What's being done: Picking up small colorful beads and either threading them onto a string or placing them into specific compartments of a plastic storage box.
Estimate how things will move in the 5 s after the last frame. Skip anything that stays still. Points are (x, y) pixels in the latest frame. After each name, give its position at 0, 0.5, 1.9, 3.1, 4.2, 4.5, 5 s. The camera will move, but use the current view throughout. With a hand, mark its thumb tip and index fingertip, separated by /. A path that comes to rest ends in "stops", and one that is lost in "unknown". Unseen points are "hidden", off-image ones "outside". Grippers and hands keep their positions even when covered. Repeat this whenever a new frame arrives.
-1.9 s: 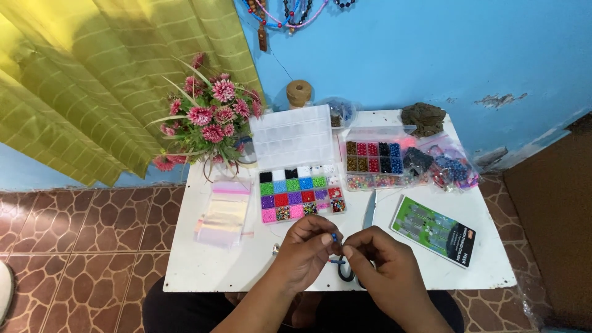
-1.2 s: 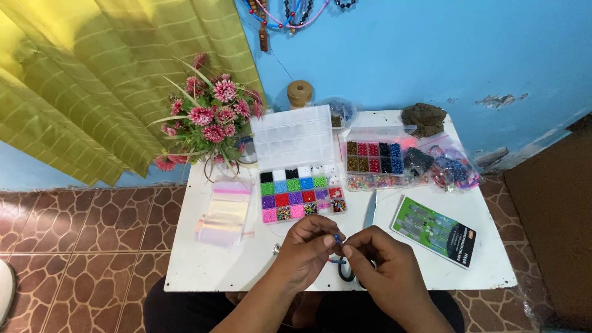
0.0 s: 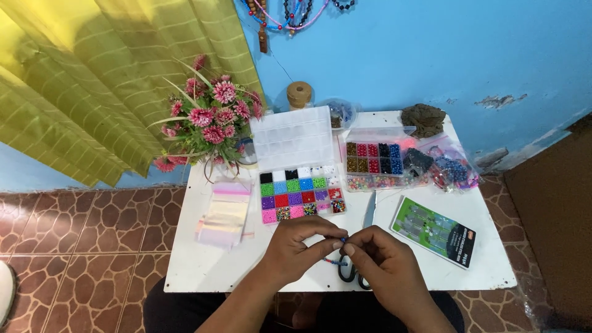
string of blue beads: (332, 262) (333, 262) (328, 261) (332, 261) (328, 262) (325, 261) (329, 243)
small blue bead: hidden hidden (331, 233) (334, 234) (343, 246) hidden hidden
left hand: (339, 242)/(345, 232) (343, 247)/(349, 241) (328, 236)/(327, 215) (331, 236)/(329, 212) (337, 249)/(338, 226) (337, 244)/(341, 218) (333, 215)/(363, 238)
right hand: (348, 248)/(349, 253) (350, 245)/(350, 249) (350, 242)/(348, 244) (347, 248)/(347, 250) (352, 243)/(349, 249) (358, 236)/(342, 240) (371, 212)/(366, 215)

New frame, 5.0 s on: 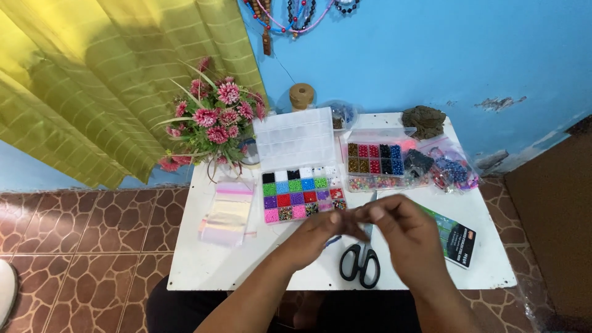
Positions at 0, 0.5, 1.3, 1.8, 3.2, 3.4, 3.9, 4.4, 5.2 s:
string of blue beads: (332, 240) (337, 234) (346, 233) (356, 227) (355, 228) (356, 228) (341, 234) (337, 232) (332, 237)
small blue bead: hidden hidden hidden hidden hidden hidden hidden (347, 204) (338, 216)
left hand: (336, 212)/(365, 236) (334, 246)/(340, 229) (383, 178)/(388, 173) (398, 168)/(399, 159) (385, 164)/(390, 169) (390, 163)/(395, 165) (406, 163)/(410, 158) (346, 208)/(343, 204) (334, 219)/(335, 211)
right hand: (374, 210)/(368, 213) (421, 189)/(415, 190) (420, 201)/(414, 203) (418, 201)/(412, 205) (419, 200)/(412, 204) (419, 200)/(413, 204) (419, 202)/(409, 204) (373, 210)/(367, 213) (348, 224)/(342, 225)

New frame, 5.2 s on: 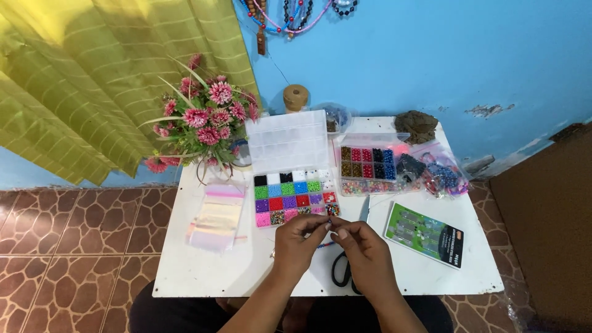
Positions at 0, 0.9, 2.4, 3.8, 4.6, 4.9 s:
string of blue beads: (325, 244) (321, 247) hidden (333, 242) (338, 239) (338, 238)
small blue bead: (330, 223) (327, 227) (322, 236) (331, 243) (335, 245) (335, 247)
left hand: (327, 226)/(328, 217) (324, 231)/(324, 224) (321, 238)/(317, 233) (330, 248)/(328, 238) (331, 250)/(331, 241) (330, 251)/(330, 244)
right hand: (341, 232)/(335, 233) (344, 237)/(337, 236) (334, 246)/(331, 246) (338, 251)/(337, 252) stops

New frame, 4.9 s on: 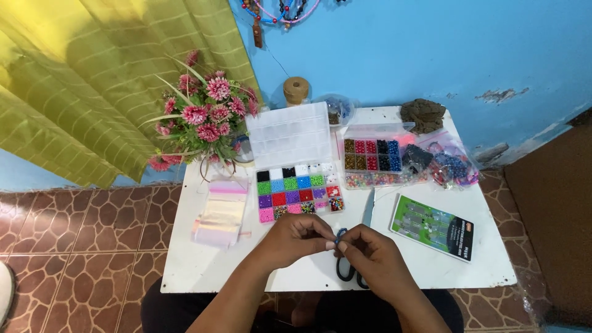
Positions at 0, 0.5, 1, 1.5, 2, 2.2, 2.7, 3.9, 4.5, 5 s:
string of blue beads: (340, 232) (333, 237) (325, 241) hidden hidden hidden hidden hidden hidden hidden
left hand: (332, 246)/(331, 239) (331, 240)/(331, 236) (319, 224)/(318, 214) (320, 220)/(318, 215) (321, 218)/(320, 215) (322, 216)/(321, 212) (325, 217)/(321, 213) stops
right hand: (341, 244)/(340, 248) (340, 244)/(338, 244) (338, 237)/(336, 238) stops

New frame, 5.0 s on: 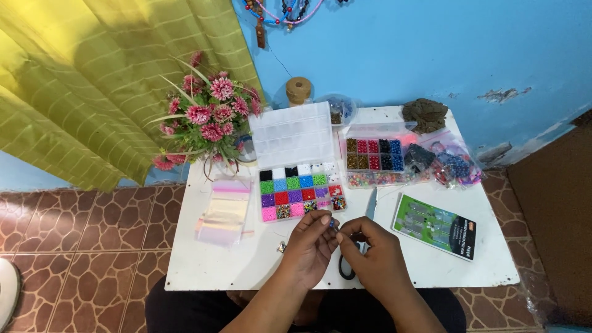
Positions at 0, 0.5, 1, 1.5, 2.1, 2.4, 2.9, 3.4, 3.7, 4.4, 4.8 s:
left hand: (329, 218)/(326, 215) (329, 218)/(327, 214) (330, 217)/(327, 214) (331, 220)/(328, 216) (329, 217)/(328, 211) (329, 217)/(327, 212) (330, 220)/(328, 213) (334, 225)/(331, 217) (338, 232)/(335, 220) (339, 224)/(336, 223) (332, 214)/(329, 200)
right hand: (341, 238)/(340, 237) (342, 239)/(340, 237) (342, 237)/(341, 237) (343, 237)/(341, 238) (342, 238)/(342, 238) (342, 238)/(341, 238) (342, 238)/(342, 237) (343, 236)/(344, 238) (342, 236)/(344, 239) (349, 227)/(340, 226) (355, 219)/(352, 217)

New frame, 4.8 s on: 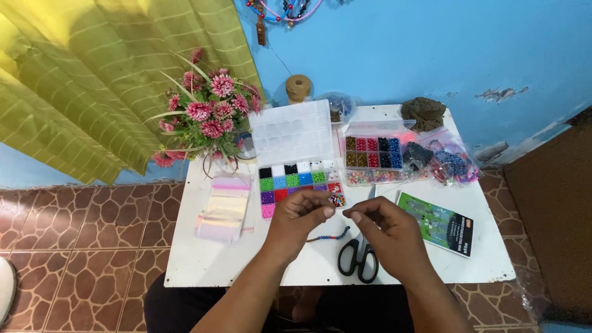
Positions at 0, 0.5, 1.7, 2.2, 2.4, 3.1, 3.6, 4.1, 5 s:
left hand: (331, 211)/(329, 197) (323, 216)/(320, 194) (320, 211)/(318, 191) (323, 213)/(320, 195) (325, 214)/(321, 194) (327, 219)/(321, 193) (333, 228)/(328, 193) (332, 218)/(322, 176) (352, 237)/(355, 229)
right hand: (355, 215)/(352, 214) (347, 223)/(344, 219) (335, 232)/(337, 235) (334, 234)/(335, 238) (335, 235)/(336, 238) (334, 233)/(339, 239) (335, 232)/(341, 240) (341, 226)/(334, 218) (368, 203)/(363, 208)

